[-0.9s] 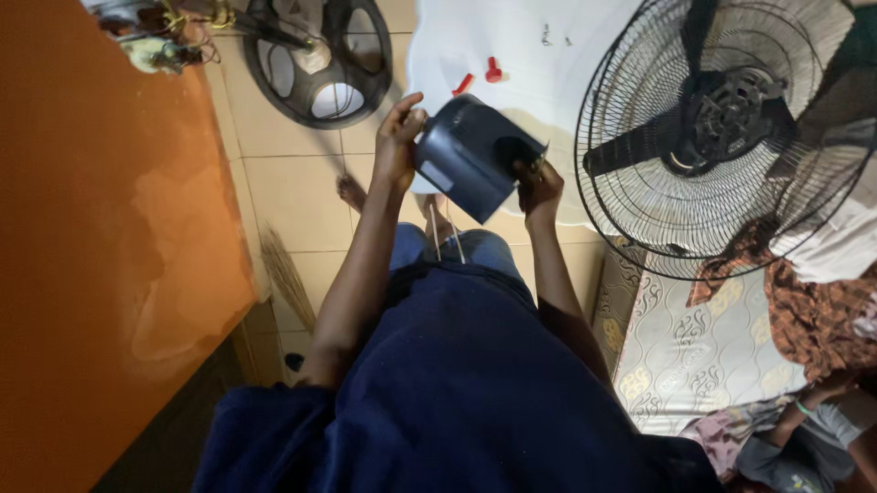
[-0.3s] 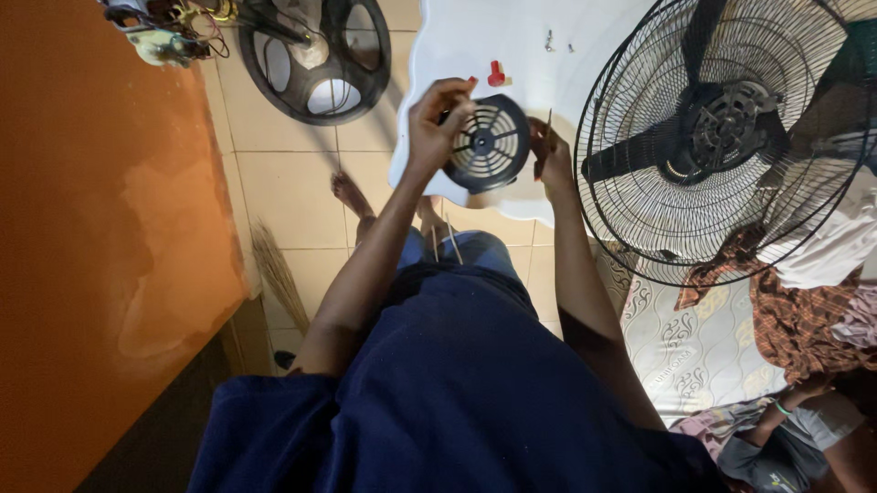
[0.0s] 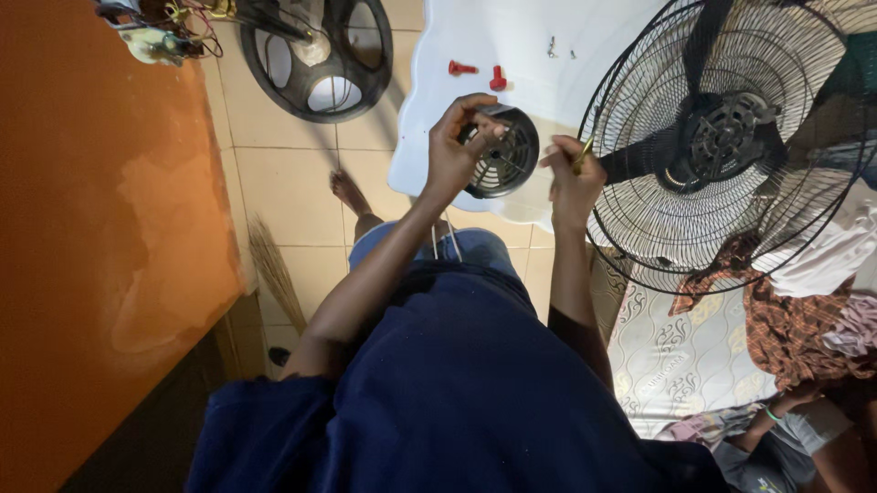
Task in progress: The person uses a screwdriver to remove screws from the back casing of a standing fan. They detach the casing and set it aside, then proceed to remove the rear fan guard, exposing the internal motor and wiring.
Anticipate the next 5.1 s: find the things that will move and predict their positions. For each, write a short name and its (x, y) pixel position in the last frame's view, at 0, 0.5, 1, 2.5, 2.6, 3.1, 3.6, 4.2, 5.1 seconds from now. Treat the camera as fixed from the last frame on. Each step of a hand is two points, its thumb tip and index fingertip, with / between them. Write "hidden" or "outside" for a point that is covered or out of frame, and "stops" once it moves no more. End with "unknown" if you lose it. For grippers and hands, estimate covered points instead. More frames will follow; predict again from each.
black plastic motor casing: (499, 151) (491, 145) (494, 143) (503, 148) (503, 147) (505, 150) (486, 133) (491, 123) (491, 123)
yellow-handled screwdriver: (585, 151) (545, 142) (527, 138) (518, 160) (515, 157) (521, 159) (462, 138) outside outside
metal fan motor on its stand: (158, 27) (158, 27) (158, 27) (158, 27) (158, 27) (158, 27) (158, 27) (158, 27) outside
left hand: (501, 132)/(495, 107) (496, 150)/(498, 132) (478, 156)/(482, 135) (491, 209)/(481, 118) (492, 208)/(482, 119) (495, 207)/(484, 120) (448, 179)/(411, 102) (231, 47)/(248, 45) (243, 1)/outside
right hand: (545, 152)/(549, 138) (510, 156)/(513, 155) (504, 150)/(507, 147) (522, 166)/(520, 158) (519, 161)/(518, 158) (527, 162)/(533, 161) (468, 148)/(454, 127) outside outside

